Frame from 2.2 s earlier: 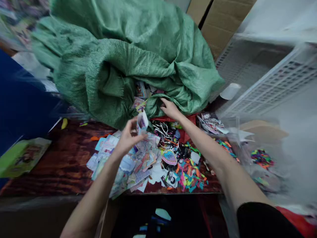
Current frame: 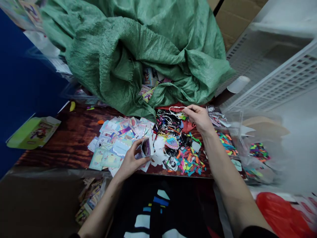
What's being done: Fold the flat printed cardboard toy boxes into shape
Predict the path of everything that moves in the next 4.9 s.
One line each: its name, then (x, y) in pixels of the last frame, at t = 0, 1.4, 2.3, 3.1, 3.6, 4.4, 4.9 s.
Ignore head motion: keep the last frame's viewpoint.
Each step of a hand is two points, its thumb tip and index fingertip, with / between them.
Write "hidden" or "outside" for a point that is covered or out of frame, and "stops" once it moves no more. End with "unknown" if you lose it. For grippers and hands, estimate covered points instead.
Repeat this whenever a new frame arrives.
blue printed toy box: (145, 148) (146, 150) (146, 151) (154, 153) (152, 156) (146, 154) (151, 153)
thin orange stick: hidden hidden hidden hidden hidden (178, 141) (159, 155)
braided string bracelet: (177, 109) (174, 130) (176, 131) (159, 137) hidden hidden hidden
left hand: (150, 157)/(146, 140) (153, 159)/(147, 141) (152, 160)/(148, 141) (159, 170)/(156, 145) (156, 172)/(156, 147) (150, 163)/(148, 144) (152, 161)/(149, 143)
right hand: (182, 108)/(183, 112) (179, 132)/(178, 133) (181, 132)/(182, 134) (160, 138)/(162, 139) (154, 145)/(156, 150) (178, 152)/(180, 152) (165, 158)/(163, 161)

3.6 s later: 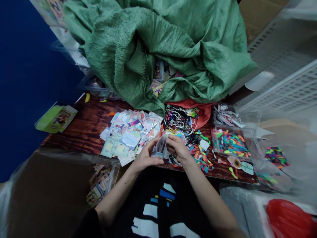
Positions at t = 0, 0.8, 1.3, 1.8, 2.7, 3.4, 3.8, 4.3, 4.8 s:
blue printed toy box: (160, 147) (154, 146) (159, 145) (160, 144) (158, 144) (164, 147) (159, 146) (160, 151) (161, 145)
thin orange stick: hidden (188, 134) (168, 146) (161, 146) (160, 147) (160, 148) (161, 149) (161, 153) hidden
left hand: (164, 162)/(164, 139) (158, 155)/(156, 137) (160, 153)/(158, 135) (160, 150)/(157, 134) (163, 152)/(158, 135) (170, 155)/(164, 138) (163, 153)/(158, 137) (162, 155)/(157, 139) (157, 150)/(157, 136)
right hand: (164, 137)/(165, 142) (187, 145)/(190, 145) (174, 149)/(172, 153) (176, 141)/(168, 136) (179, 149)/(177, 151) (217, 147)/(215, 148) (166, 155)/(166, 149) (161, 158)/(162, 150) (170, 152)/(165, 152)

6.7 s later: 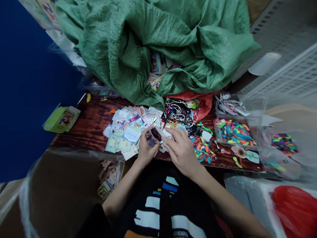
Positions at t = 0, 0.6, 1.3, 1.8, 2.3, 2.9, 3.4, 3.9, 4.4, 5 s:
blue printed toy box: (154, 137) (172, 146) (176, 150) (169, 148) (169, 143) (174, 155) (169, 154) (168, 156) (168, 159) (158, 147)
left hand: (159, 142)/(151, 128) (167, 149)/(162, 133) (167, 153)/(166, 133) (161, 151)/(164, 138) (157, 148)/(158, 137) (164, 157)/(168, 145) (162, 153)/(164, 140) (162, 153)/(165, 139) (163, 156)/(169, 146) (158, 147)/(155, 135)
right hand: (164, 143)/(160, 140) (178, 138)/(176, 136) (183, 140)/(183, 141) (178, 141)/(174, 134) (175, 148)/(176, 135) (183, 150)/(181, 147) (172, 146)/(171, 144) (175, 150)/(171, 149) (173, 152)/(167, 149) (187, 136)/(183, 134)

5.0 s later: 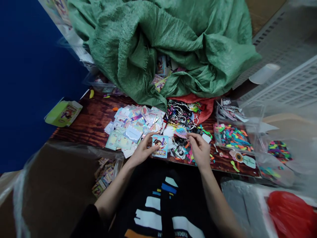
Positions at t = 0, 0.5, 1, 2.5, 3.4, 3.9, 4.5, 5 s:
blue printed toy box: (159, 146) (159, 148) (109, 126) stops
lime green printed toy box: hidden hidden hidden hidden hidden (172, 80) (164, 115) (173, 154)
large green woven sack: (161, 39) (161, 39) (161, 39) (161, 39) (163, 20) (165, 26) (162, 39) (162, 39)
left hand: (160, 146)/(158, 134) (161, 146)/(161, 136) (105, 123)/(99, 123) (135, 131)/(133, 120) (167, 85)/(171, 78) (170, 86)/(169, 71) (160, 113)/(160, 103) (165, 161)/(164, 139)
right hand: (189, 136)/(185, 135) (183, 139)/(179, 140) (182, 141)/(177, 138) unknown

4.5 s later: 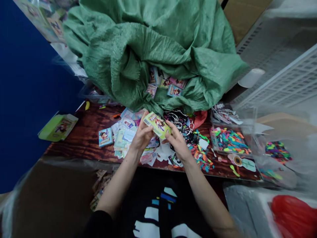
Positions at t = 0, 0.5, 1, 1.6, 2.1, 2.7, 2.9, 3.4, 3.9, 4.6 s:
lime green printed toy box: (158, 125) (169, 164) (147, 155) (142, 163) (122, 159) (124, 155) (127, 156) (128, 153) (139, 154) (158, 160)
pink and blue rounded sticker: (178, 139) (178, 139) (178, 139) (176, 138) (131, 147) (133, 143) (134, 145) (136, 143) (148, 144) (164, 145)
pale blue paper card: (130, 135) (130, 135) (130, 135) (130, 135) (130, 135) (139, 134) (143, 134) (150, 133) (158, 132) hidden
left hand: (153, 124)/(153, 113) (162, 173)/(159, 149) (151, 166)/(145, 149) (144, 171)/(146, 156) (121, 169)/(126, 158) (123, 163)/(127, 154) (125, 164)/(129, 155) (129, 159)/(133, 151) (138, 164)/(143, 153) (159, 170)/(161, 152)
right hand: (165, 133)/(165, 119) (170, 160)/(171, 165) (185, 143)/(184, 145) (175, 140)/(178, 141) (141, 140)/(141, 141) (141, 136)/(140, 130) (149, 131)/(145, 129) (143, 135)/(135, 128) (160, 131)/(160, 132) (167, 146)/(167, 147)

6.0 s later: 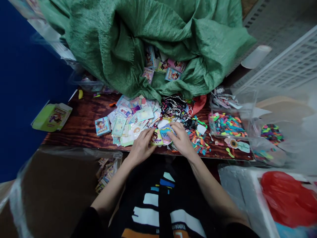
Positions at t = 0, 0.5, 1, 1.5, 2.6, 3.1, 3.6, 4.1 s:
lime green printed toy box: (158, 138) (159, 138) (162, 136) (165, 135) (159, 136) (159, 137) (159, 136) (162, 137)
left hand: (155, 143)/(157, 128) (155, 144)/(157, 128) (158, 141)/(160, 126) (162, 140)/(163, 124) (163, 143)/(159, 126) (162, 144)/(158, 127) (163, 143)/(158, 126) (166, 145)/(162, 127)
right hand: (168, 131)/(165, 131) (165, 133)/(166, 139) (167, 133)/(168, 138) (168, 132)/(168, 136) (199, 128)/(198, 130) (191, 132)/(191, 133) (197, 130)/(200, 129) (198, 128)/(202, 131)

